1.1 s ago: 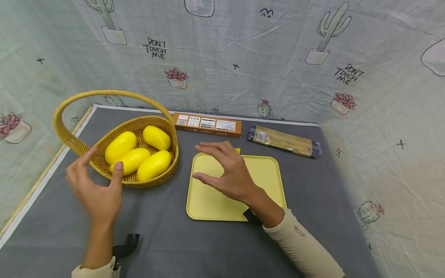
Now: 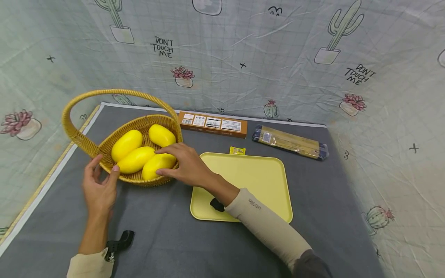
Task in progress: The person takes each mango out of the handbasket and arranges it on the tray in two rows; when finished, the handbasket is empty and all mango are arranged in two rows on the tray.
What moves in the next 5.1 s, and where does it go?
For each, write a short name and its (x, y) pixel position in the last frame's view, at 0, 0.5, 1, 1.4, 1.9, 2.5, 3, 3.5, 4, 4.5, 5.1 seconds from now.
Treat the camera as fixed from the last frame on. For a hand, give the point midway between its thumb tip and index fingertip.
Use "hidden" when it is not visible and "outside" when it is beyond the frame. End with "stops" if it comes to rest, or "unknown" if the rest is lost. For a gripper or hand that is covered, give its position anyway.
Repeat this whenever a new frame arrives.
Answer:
yellow mango: (159, 166) (156, 166) (155, 165) (153, 163) (156, 159) (196, 157) (212, 157) (213, 159) stops
right hand: (154, 164) (151, 165) (151, 166) (149, 162) (155, 159) (193, 156) (210, 157) (210, 158) (194, 157) (154, 161) (129, 160)

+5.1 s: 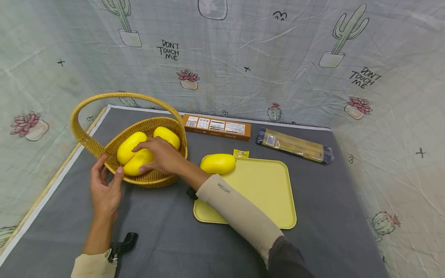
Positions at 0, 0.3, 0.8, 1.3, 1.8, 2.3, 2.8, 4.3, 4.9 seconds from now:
yellow mango: (140, 162) (139, 163) (140, 164) (145, 159) (157, 160) (193, 159) (228, 160) (261, 166) (263, 167)
right hand: (133, 161) (132, 163) (136, 166) (142, 158) (155, 160) (190, 161) (225, 161) (258, 165) (229, 157)

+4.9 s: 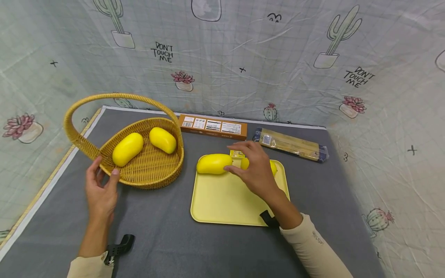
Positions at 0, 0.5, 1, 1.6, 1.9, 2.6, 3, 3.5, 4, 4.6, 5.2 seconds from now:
yellow mango: (163, 140) (163, 140) (163, 140) (163, 140) (157, 136) (152, 146) (149, 156) (147, 157) (154, 164) (189, 176) (209, 188)
right hand: (225, 158) (181, 152) (145, 151) (138, 135) (142, 131) (141, 144) (139, 152) (136, 154) (145, 163) (181, 176) (202, 190)

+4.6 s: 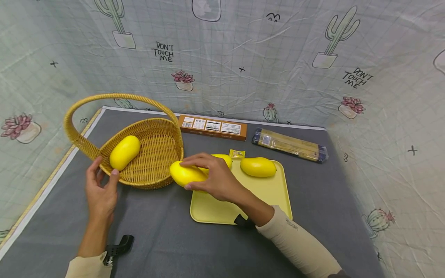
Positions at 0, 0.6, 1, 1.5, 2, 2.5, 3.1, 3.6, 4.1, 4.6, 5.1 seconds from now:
yellow mango: (189, 175) (209, 187) (210, 190) (214, 191) stops
yellow mango: (124, 152) (124, 152) (124, 152) (124, 152) (124, 152) (124, 152) (122, 155) (121, 156) (124, 158) (127, 152) (141, 153)
right hand: (181, 176) (202, 190) (201, 194) (179, 185) (141, 168) (127, 157) (111, 155) (116, 155) (122, 157) (127, 152) (140, 153)

